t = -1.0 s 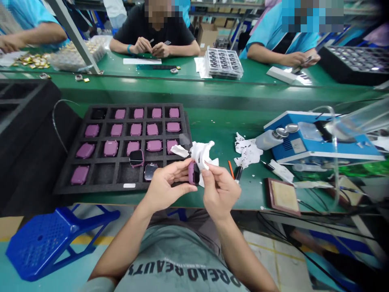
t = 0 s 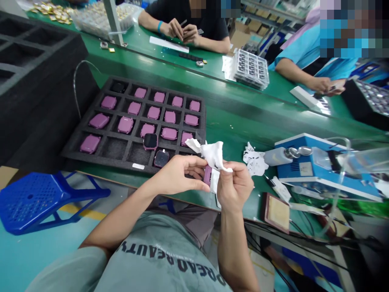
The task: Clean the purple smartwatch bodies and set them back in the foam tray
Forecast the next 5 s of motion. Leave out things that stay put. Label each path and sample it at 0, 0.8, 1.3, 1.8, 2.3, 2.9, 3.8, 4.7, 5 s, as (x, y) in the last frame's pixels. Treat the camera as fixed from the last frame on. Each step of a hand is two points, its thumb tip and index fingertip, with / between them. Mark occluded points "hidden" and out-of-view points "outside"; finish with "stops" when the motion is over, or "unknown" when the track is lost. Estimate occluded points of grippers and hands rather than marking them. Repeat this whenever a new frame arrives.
purple smartwatch body: (208, 175) (204, 166) (202, 161) (206, 163) (207, 167) (207, 175) (208, 161) (206, 149) (206, 147)
white cloth with black stains: (215, 157) (209, 166) (216, 178) (244, 165) (225, 150) (218, 159) (247, 161) (285, 190) (277, 193)
left hand: (212, 196)/(214, 169) (215, 197)/(215, 175) (209, 175)/(206, 159) (205, 182)/(205, 150) (207, 186)/(205, 155) (211, 188)/(205, 163) (206, 177)/(207, 148) (209, 162)/(205, 138) (208, 159)/(203, 136)
right hand: (223, 168)/(219, 169) (224, 175)/(222, 175) (231, 180)/(230, 179) (266, 169)/(258, 170) (232, 164)/(225, 162) (234, 165)/(224, 166) (267, 163)/(259, 162) (302, 189)/(296, 191) (258, 176)/(257, 172)

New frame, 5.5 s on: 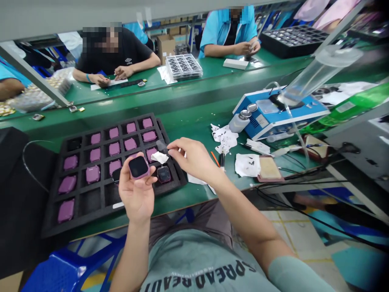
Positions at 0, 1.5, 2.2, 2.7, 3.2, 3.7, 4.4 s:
purple smartwatch body: (139, 167) (165, 182) (166, 182) (165, 181) (165, 179) (159, 175) (153, 171)
small folded white wipe: (159, 157) (164, 176) (166, 176) (165, 175) (167, 169) (181, 171) (163, 178)
left hand: (143, 177)/(133, 160) (174, 200)/(164, 168) (175, 200)/(166, 168) (174, 200)/(167, 168) (173, 196)/(165, 165) (159, 186)/(156, 163) (156, 183)/(150, 164)
right hand: (171, 152)/(168, 152) (166, 178)/(162, 186) (167, 180)/(165, 187) (165, 181)/(163, 188) (166, 167)/(162, 172) (180, 164)/(180, 168) (160, 177)/(158, 181)

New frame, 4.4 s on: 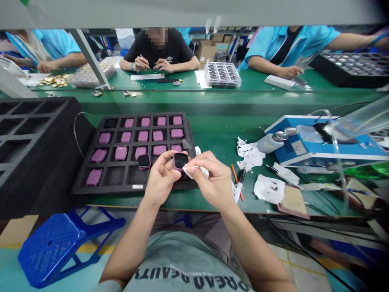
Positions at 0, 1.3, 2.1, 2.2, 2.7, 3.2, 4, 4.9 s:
purple smartwatch body: (181, 161) (195, 167) (193, 169) (196, 171) (192, 163) (192, 164) (191, 164) (193, 167)
small folded white wipe: (188, 170) (198, 174) (195, 177) (193, 161) (192, 170) (198, 153) (207, 170) (196, 155)
left hand: (183, 173)/(178, 154) (204, 185)/(197, 159) (202, 185)/(194, 159) (201, 186)/(193, 159) (199, 177)/(191, 157) (199, 176)/(186, 159) (198, 174)/(184, 159) (199, 179)/(188, 161)
right hand: (187, 168)/(184, 172) (201, 167)/(198, 171) (199, 168)/(195, 173) (195, 159)/(192, 163) (194, 166)/(191, 171) (199, 153)/(196, 158) (208, 168)/(206, 173) (198, 155)/(196, 160)

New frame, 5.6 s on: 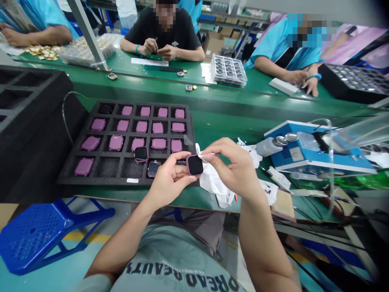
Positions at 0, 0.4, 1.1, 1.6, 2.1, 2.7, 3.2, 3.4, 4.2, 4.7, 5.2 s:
small folded white wipe: (204, 156) (208, 175) (194, 173) (216, 168) (197, 152) (199, 169) (215, 169) (203, 166) (197, 163) (223, 167) (226, 171)
left hand: (199, 179)/(189, 157) (197, 177)/(187, 156) (202, 179)/(188, 158) (200, 179)/(188, 158) (200, 179)/(192, 158) (201, 180)/(193, 159) (202, 179)/(192, 159) (202, 181)/(195, 160) (201, 183)/(197, 164) (202, 183)/(195, 160) (203, 181)/(193, 160)
right hand: (204, 156)/(202, 160) (207, 173)/(206, 177) (197, 170)/(194, 176) (214, 167)/(211, 169) (200, 150)/(196, 154) (201, 165)/(197, 169) (212, 167)/(211, 171) (203, 163)/(202, 168) (198, 160)/(194, 165) (221, 168)/(219, 172) (225, 170)/(224, 174)

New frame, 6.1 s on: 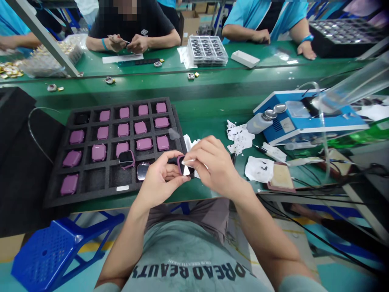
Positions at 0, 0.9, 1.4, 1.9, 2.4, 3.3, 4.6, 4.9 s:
purple smartwatch body: (185, 165) (185, 163) (187, 166) (184, 166) (173, 153) (175, 152) (175, 156) (175, 157)
small folded white wipe: (187, 161) (183, 154) (200, 141) (167, 147) stops
narrow folded white wipe: (187, 142) (187, 142) (187, 142) (187, 142) (187, 142) (187, 142) hidden (191, 132)
left hand: (192, 178)/(182, 157) (192, 176)/(181, 156) (190, 180)/(185, 158) (185, 179)/(180, 157) (181, 164)/(166, 141) (184, 164)/(169, 140) (182, 169)/(168, 145) (182, 169)/(168, 145)
right hand: (188, 157)/(185, 162) (183, 149)/(182, 154) (199, 141)/(196, 144) (186, 133)/(184, 130) (269, 146)/(267, 146) (226, 149)/(223, 148) (185, 140)/(184, 138) (192, 127)/(193, 129)

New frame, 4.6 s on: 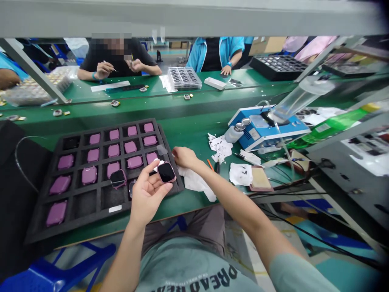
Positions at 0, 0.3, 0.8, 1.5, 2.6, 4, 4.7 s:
purple smartwatch body: (166, 172) (166, 173) (166, 174) (166, 171) (161, 170) (170, 172) (175, 179)
narrow folded white wipe: hidden (179, 149) (191, 153) (182, 164) (192, 167) (239, 126) (173, 172)
left hand: (173, 183)/(159, 162) (173, 183)/(160, 162) (171, 184)/(161, 161) (170, 182)/(163, 161) (167, 180)/(158, 161) (178, 183)/(165, 162) (182, 192)/(176, 171)
right hand: (175, 156)/(174, 154) (180, 144)/(181, 145) (195, 141)/(198, 147) (181, 164)/(186, 169) (188, 168)/(188, 170) (239, 127)/(239, 128) (174, 169)/(170, 174)

